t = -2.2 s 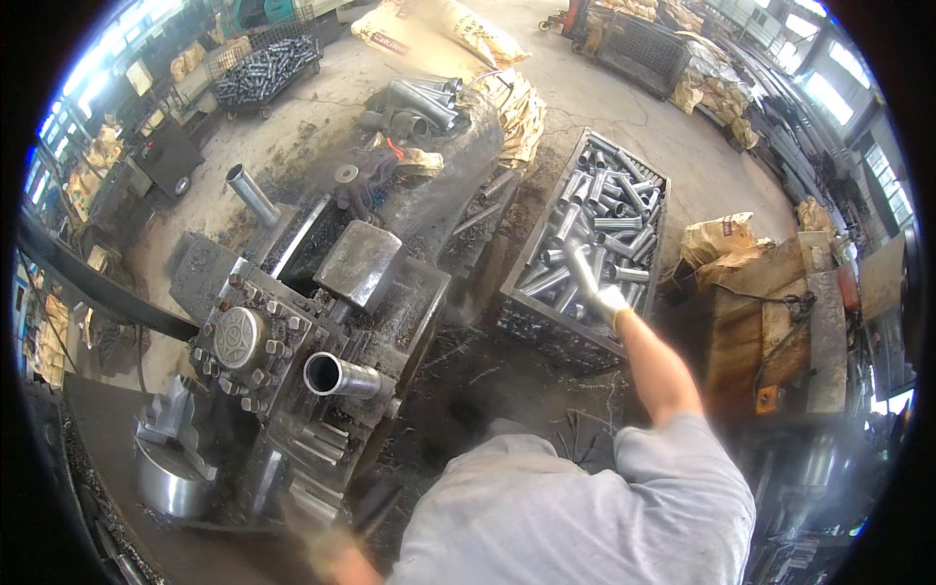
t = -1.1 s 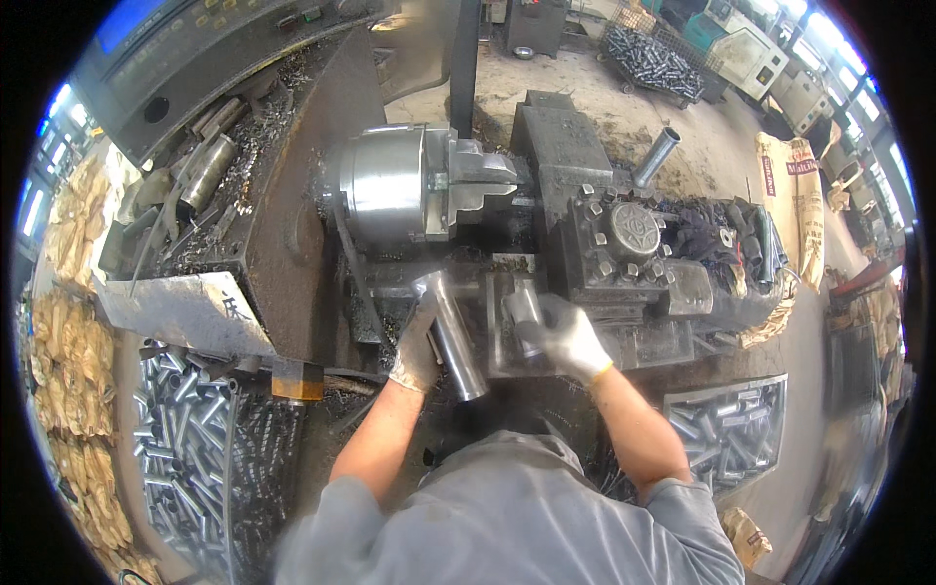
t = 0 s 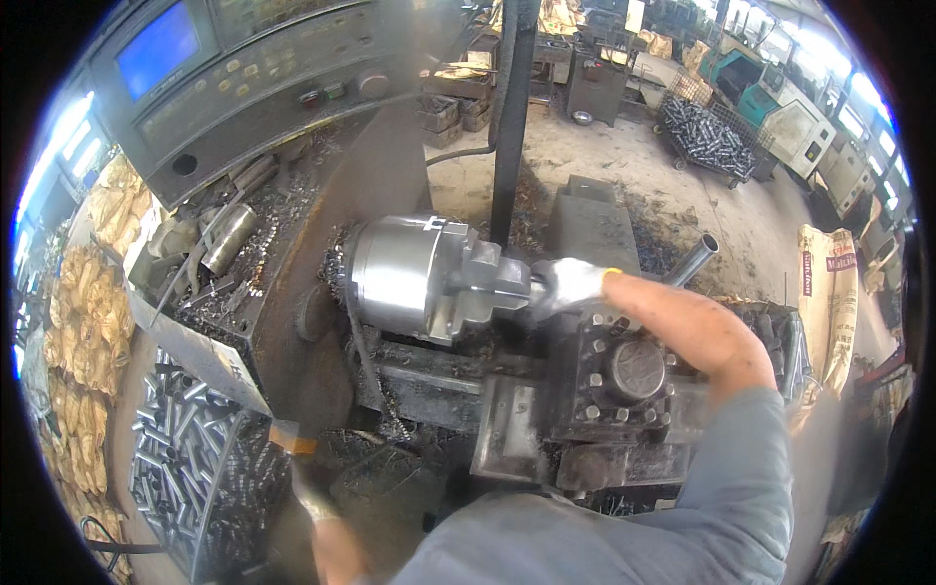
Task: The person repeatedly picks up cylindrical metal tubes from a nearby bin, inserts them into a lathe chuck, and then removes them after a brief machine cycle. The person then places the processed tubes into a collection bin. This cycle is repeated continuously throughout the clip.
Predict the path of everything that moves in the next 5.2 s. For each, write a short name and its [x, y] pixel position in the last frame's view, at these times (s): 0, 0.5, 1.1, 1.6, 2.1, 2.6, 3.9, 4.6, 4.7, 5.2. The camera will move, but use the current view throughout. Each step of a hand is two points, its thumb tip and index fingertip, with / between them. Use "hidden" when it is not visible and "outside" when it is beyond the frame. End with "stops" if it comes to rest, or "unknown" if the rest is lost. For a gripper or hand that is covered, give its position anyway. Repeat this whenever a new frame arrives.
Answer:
flared steel tube: hidden hidden hidden hidden hidden hidden [154, 487] outside outside outside
flared steel tube: hidden hidden hidden hidden hidden hidden hidden [190, 522] [203, 565] hidden
left hand: [298, 458]/[313, 459] [291, 448]/[300, 455] [337, 171]/[301, 112] [424, 472]/[414, 459] outside outside [177, 489]/[166, 483] outside outside outside
right hand: [544, 317]/[537, 285] [558, 293]/[554, 252] [537, 494]/[529, 467] [489, 524]/[469, 503] outside outside [167, 482]/[163, 472] [193, 517]/[195, 514] [211, 559]/[209, 560] unknown

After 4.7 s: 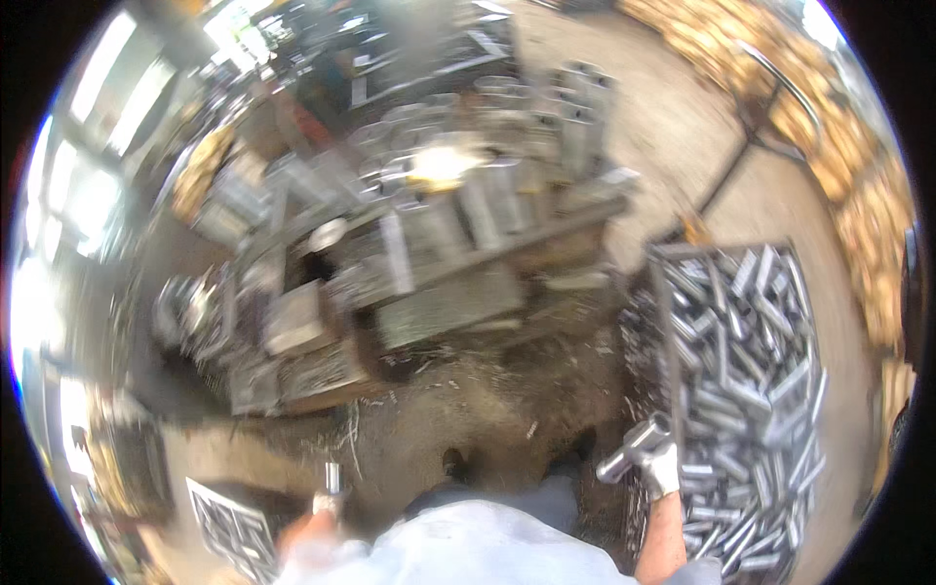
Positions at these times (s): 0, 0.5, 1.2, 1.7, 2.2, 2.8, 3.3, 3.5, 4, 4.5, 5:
flared steel tube: [332, 483] [229, 451] [211, 363] [195, 360] stops
flared steel tube: [632, 449] [237, 277] [222, 219] stops
left hand: [351, 491]/[337, 494] [257, 448]/[249, 443] [252, 365]/[246, 350] [224, 400]/[214, 380] [188, 375]/[176, 361] [199, 322]/[187, 307] [232, 309]/[232, 313] [251, 331]/[253, 327] [168, 273]/[162, 269] [177, 310]/[162, 295] [176, 309]/[161, 296]
right hand: [629, 452]/[635, 432] [266, 284]/[274, 261] [251, 245]/[270, 232] [223, 269]/[227, 270] [177, 220]/[186, 218] [215, 207]/[219, 200] [302, 236]/[308, 229] [285, 227]/[295, 213] [163, 220]/[164, 208] [224, 295]/[239, 277] [238, 297]/[242, 281]

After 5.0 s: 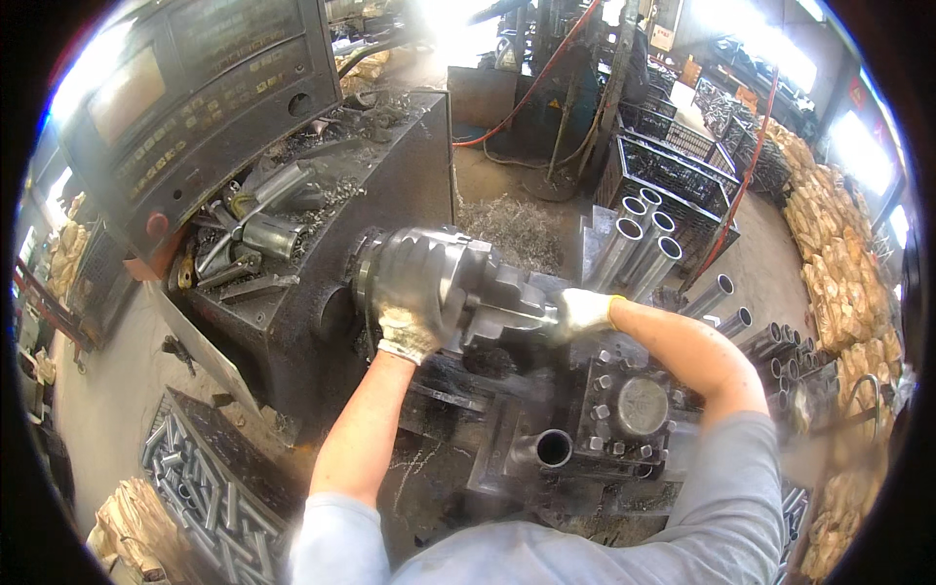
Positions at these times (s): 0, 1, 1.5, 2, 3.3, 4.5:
flared steel tube: [541, 449] [541, 449] [541, 449] [547, 442] [565, 321] [558, 320]
flared steel tube: [550, 313] [512, 485] [504, 494] [600, 493] [599, 500] [599, 500]
steel clamping sleeve half: hidden [501, 476] [455, 485] hidden [580, 330] hidden
steel clamping sleeve half: hidden [528, 466] [495, 458] hidden [585, 306] hidden
left hand: [455, 290]/[442, 247] [488, 494]/[512, 434] [427, 448]/[460, 455] [551, 450]/[546, 406] [482, 380]/[490, 366] [277, 438]/[288, 447]
right hand: [552, 345]/[546, 317] [522, 519]/[523, 496] [492, 529]/[497, 505] [578, 510]/[588, 501] [612, 335]/[604, 293] [567, 330]/[570, 286]

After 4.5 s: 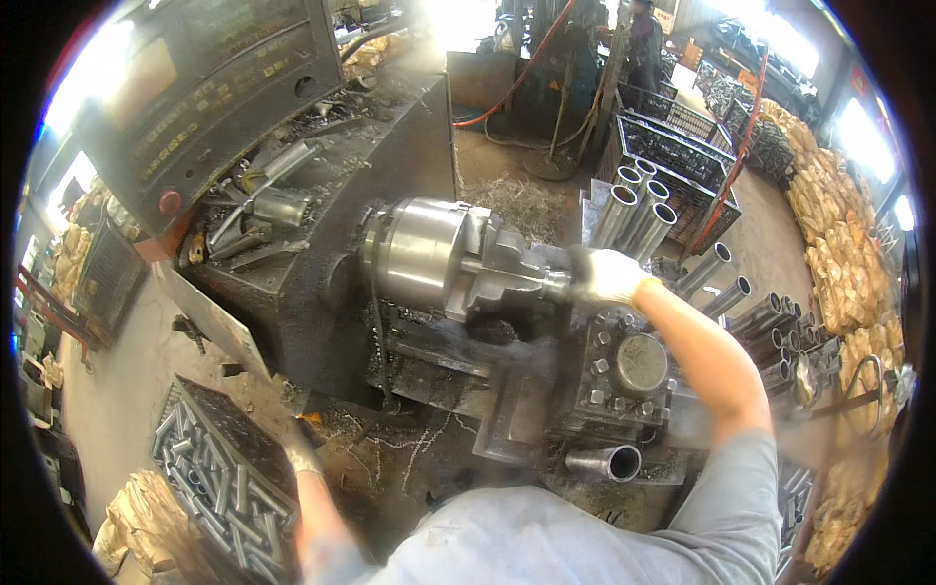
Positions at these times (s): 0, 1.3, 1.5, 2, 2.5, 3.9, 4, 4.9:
flared steel tube: [603, 465] [605, 446] [510, 509] outside hidden hidden hidden hidden
left hand: [285, 414]/[297, 423] [444, 547]/[437, 540] outside/[415, 577] outside outside unknown
right hand: [567, 294]/[570, 253] [591, 465]/[603, 437] [500, 514]/[502, 500] outside outside unknown

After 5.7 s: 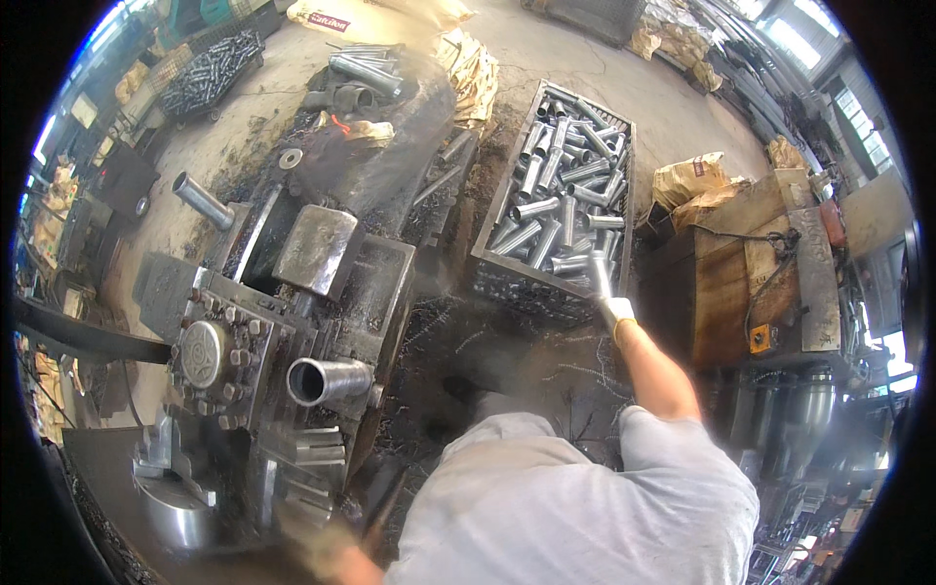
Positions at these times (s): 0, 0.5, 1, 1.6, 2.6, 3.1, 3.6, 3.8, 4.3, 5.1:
flared steel tube: [601, 281] [617, 262] hidden hidden hidden hidden hidden hidden hidden hidden
flared steel tube: [331, 382] [331, 382] [323, 517] [223, 517] [186, 382] [176, 408] [176, 408] [176, 408] hidden hidden
steel clamping sleeve half: [307, 497] [318, 501] [343, 508] [234, 502] hidden hidden hidden hidden hidden hidden
steel clamping sleeve half: [317, 446] [317, 446] [317, 446] [232, 469] hidden hidden hidden hidden hidden hidden
left hand: [308, 493]/[281, 487] [312, 495]/[288, 481] [298, 492]/[314, 466] [215, 528]/[204, 485] outside outside unknown
right hand: [588, 294]/[599, 304] [448, 328]/[437, 284] [356, 480]/[310, 477] [258, 520]/[238, 473] [212, 367]/[200, 359] [191, 403]/[170, 407] [356, 474]/[333, 474] [372, 480]/[354, 480] [482, 545]/[478, 546] [541, 575]/[536, 573]

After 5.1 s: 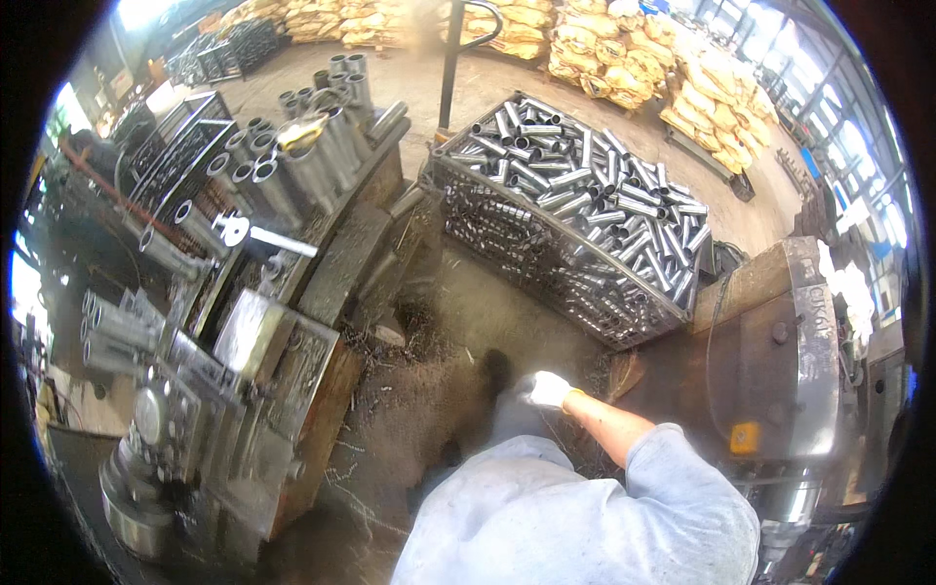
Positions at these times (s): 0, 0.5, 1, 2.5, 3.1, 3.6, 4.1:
flared steel tube: hidden hidden hidden [139, 434] [139, 434] [139, 434] [153, 422]
flared steel tube: hidden hidden hidden [207, 519] [198, 497] stops
left hand: [302, 530]/[303, 535] [477, 328]/[472, 333] [475, 339]/[468, 347] [241, 498]/[225, 496] [134, 497]/[105, 489] [129, 491]/[102, 479] [129, 501]/[102, 487]
right hand: [522, 400]/[518, 390] [594, 223]/[604, 221] [601, 193]/[605, 195] [287, 476]/[267, 454] [158, 408]/[138, 408] [112, 447]/[109, 438] [165, 417]/[171, 409]

